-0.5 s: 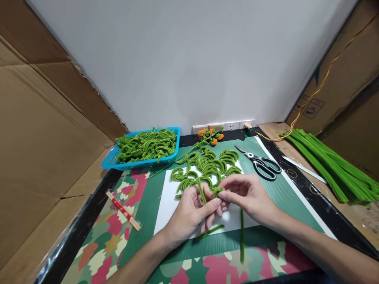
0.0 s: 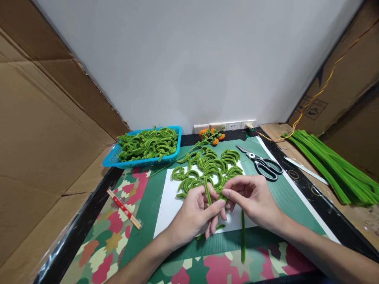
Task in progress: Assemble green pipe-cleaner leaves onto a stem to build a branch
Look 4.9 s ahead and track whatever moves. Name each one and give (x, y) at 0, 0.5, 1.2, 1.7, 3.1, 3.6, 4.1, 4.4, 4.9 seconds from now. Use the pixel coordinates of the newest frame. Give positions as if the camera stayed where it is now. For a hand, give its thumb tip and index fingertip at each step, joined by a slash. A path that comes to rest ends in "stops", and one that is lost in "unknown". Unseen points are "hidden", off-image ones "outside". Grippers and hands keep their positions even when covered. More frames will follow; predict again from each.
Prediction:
green pipe-cleaner leaf: (216, 195) (216, 194) (224, 213) (215, 194) (211, 199) (214, 201) (213, 199) (214, 203) (216, 206)
left hand: (227, 199)/(217, 201) (228, 203)/(221, 202) (232, 212)/(225, 224) (219, 191)/(216, 197) (220, 196)/(216, 201) (224, 198)/(218, 204) (225, 201)/(219, 205) (230, 205)/(220, 208) (229, 208)/(221, 211)
right hand: (219, 196)/(223, 194) (222, 192)/(218, 184) (224, 197)/(214, 195) (225, 194)/(216, 191) (224, 200)/(220, 201) (228, 200)/(222, 204) (223, 201)/(223, 201) (224, 198)/(225, 202) (222, 202)/(222, 206)

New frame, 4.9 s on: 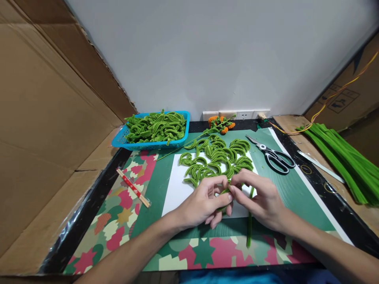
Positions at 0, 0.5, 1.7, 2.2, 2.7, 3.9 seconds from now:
green pipe-cleaner leaf: (224, 192) (219, 180) (213, 182) (216, 186) (217, 187) (218, 192)
left hand: (239, 194)/(228, 197) (230, 179)/(224, 184) (227, 179)/(225, 181) (230, 184)/(228, 187) (233, 188)/(228, 188) (230, 190)/(232, 198)
right hand: (231, 188)/(230, 192) (232, 185)/(230, 189) (234, 190)/(230, 187) (232, 191)/(227, 180) (233, 191)/(229, 186) (232, 182)/(245, 202)

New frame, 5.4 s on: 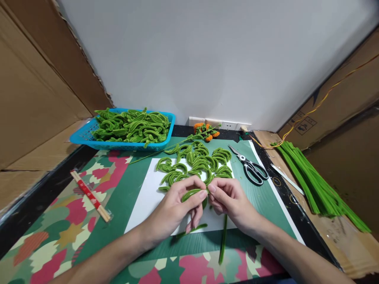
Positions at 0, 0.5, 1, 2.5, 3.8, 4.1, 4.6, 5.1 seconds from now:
green pipe-cleaner leaf: (194, 194) (202, 196) (199, 194) (193, 203) (199, 194) (207, 190) (210, 198) (208, 200)
left hand: (209, 189)/(205, 195) (205, 201)/(210, 198) (211, 192)/(204, 210) (208, 201)/(203, 206) (209, 195)/(208, 197) (214, 194)/(214, 207) (217, 206)/(216, 232) (216, 200)/(212, 229)
right hand: (207, 187)/(214, 203) (209, 187)/(220, 199) (213, 198)/(215, 205) (207, 198)/(210, 210) (210, 191)/(218, 201) (217, 185)/(218, 194) (215, 192)/(208, 197) (218, 197)/(206, 192)

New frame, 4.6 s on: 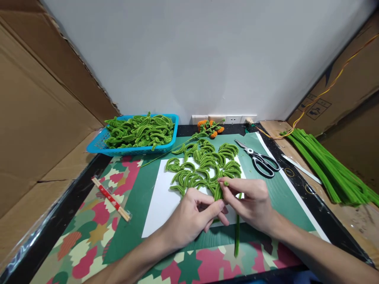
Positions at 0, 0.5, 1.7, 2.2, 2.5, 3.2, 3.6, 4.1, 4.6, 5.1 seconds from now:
green pipe-cleaner leaf: (218, 193) (216, 196) (166, 221) (186, 204) (193, 214) (190, 213) (189, 232) (195, 235) (195, 232) (195, 231)
left hand: (226, 201)/(227, 226) (224, 195)/(222, 223) (159, 227)/(155, 243) (180, 212)/(175, 228) (190, 218)/(184, 223) (181, 219)/(183, 218) (178, 232)/(185, 227) (187, 236)/(195, 231) (186, 232)/(194, 228) (187, 232)/(194, 229)
right hand: (222, 187)/(215, 193) (226, 192)/(212, 188) (255, 224)/(244, 221) (253, 216)/(243, 214) (253, 216)/(243, 214) (252, 216)/(242, 215) (251, 216)/(243, 214) (252, 217)/(243, 216) stops

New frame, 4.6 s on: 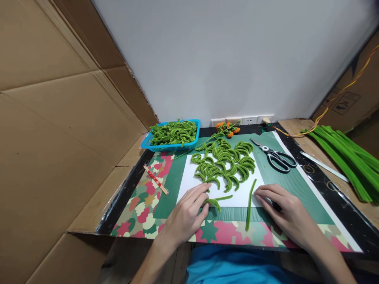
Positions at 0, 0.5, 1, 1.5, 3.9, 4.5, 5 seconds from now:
green pipe-cleaner leaf: (213, 202) (212, 201) (216, 204) (200, 192) stops
short green pipe-cleaner piece: (222, 198) (222, 198) (222, 198) (222, 198) (222, 198) (235, 202) (250, 207)
left hand: (206, 202)/(212, 200) (207, 202)/(212, 201) (209, 205)/(215, 203) (194, 194)/(194, 197) unknown
right hand: (261, 199)/(253, 198) (262, 197)/(254, 199) (260, 199)/(253, 200) (232, 200)/(227, 201) (229, 188)/(231, 189) (229, 189)/(230, 188) (256, 205)/(255, 204)

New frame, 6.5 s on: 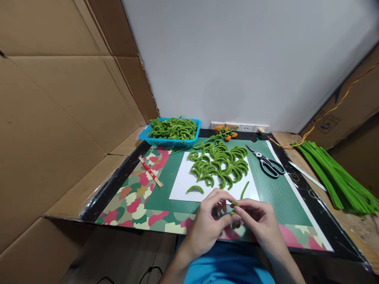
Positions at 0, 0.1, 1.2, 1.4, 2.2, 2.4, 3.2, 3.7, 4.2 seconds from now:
short green pipe-cleaner piece: (233, 207) (233, 205) (229, 205) (228, 205) (228, 219) (231, 213) (233, 208) stops
left hand: (242, 215)/(239, 205) (240, 213)/(236, 203) (231, 196)/(228, 203) (230, 201)/(223, 207) (231, 208)/(223, 213) (230, 205)/(225, 211) (237, 214)/(233, 210) stops
right hand: (234, 209)/(231, 209) (234, 208)/(232, 206) (233, 207)/(238, 220) (230, 208)/(235, 220) (235, 225)/(242, 238) (236, 219)/(241, 227) (242, 218)/(236, 217) (239, 213)/(236, 211) (238, 213)/(235, 209)

